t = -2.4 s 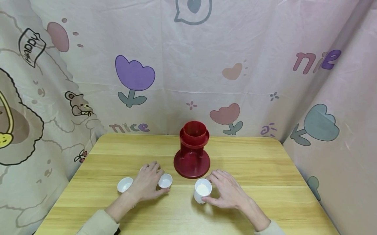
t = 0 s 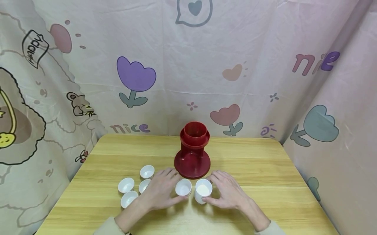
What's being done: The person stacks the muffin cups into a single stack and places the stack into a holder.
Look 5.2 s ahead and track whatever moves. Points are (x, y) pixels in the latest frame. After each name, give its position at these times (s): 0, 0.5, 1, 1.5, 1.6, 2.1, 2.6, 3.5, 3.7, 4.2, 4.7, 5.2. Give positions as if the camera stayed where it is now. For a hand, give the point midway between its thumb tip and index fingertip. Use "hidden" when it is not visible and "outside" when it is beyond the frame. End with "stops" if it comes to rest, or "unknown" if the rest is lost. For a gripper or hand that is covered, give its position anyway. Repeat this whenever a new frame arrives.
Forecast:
white muffin cup: (184, 188) (187, 187) (188, 185) (191, 183) (192, 183) (197, 184) (201, 184) (204, 186) stops
left hand: (181, 190) (184, 189) (186, 188) (189, 186) (190, 186) (195, 188) (200, 188) (203, 190) stops

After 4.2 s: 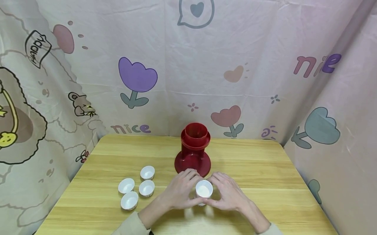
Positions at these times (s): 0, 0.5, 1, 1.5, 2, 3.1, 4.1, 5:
left hand: (203, 193) (202, 193) (201, 193) (190, 189) (174, 183) (146, 171) (144, 176) (145, 175)

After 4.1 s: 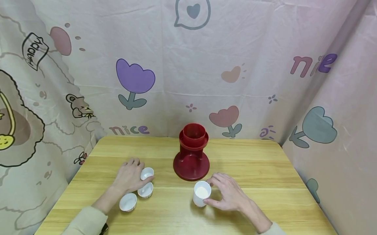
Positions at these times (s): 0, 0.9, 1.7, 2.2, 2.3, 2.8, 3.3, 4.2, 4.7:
white muffin cup: (147, 174) (149, 174) (150, 173) (152, 173) (154, 173) (163, 178) (173, 184) (187, 184) (194, 186)
left hand: (142, 177) (143, 176) (145, 176) (149, 174) (151, 174) (161, 179) (172, 184) (187, 187) (194, 188)

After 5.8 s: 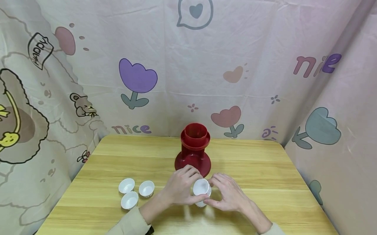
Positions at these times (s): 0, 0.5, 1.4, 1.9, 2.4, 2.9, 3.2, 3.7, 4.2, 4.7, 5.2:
left hand: (202, 191) (202, 191) (201, 192) (201, 192) (200, 193) (197, 192) (192, 192) (180, 189) (165, 187) (152, 185) (146, 187)

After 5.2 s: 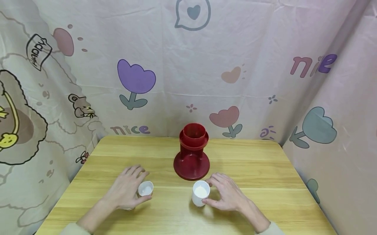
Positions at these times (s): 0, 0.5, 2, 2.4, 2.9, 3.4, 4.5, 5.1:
white muffin cup: (145, 189) (146, 189) (150, 189) (154, 190) (159, 191) (164, 192) (177, 189) (181, 188)
left hand: (145, 187) (143, 189) (147, 191) (151, 192) (156, 192) (162, 193) (175, 190) (180, 189)

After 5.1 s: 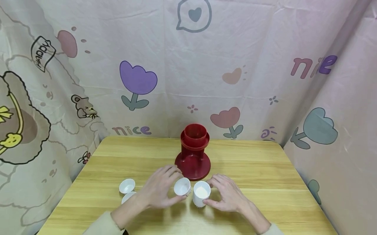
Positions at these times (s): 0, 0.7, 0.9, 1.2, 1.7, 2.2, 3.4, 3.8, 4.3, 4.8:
white muffin cup: (183, 187) (189, 186) (192, 185) (196, 186) (199, 187) (201, 189) stops
left hand: (181, 189) (188, 190) (190, 190) (194, 190) (197, 191) (199, 194) (199, 194) (199, 193) (199, 194) (193, 191)

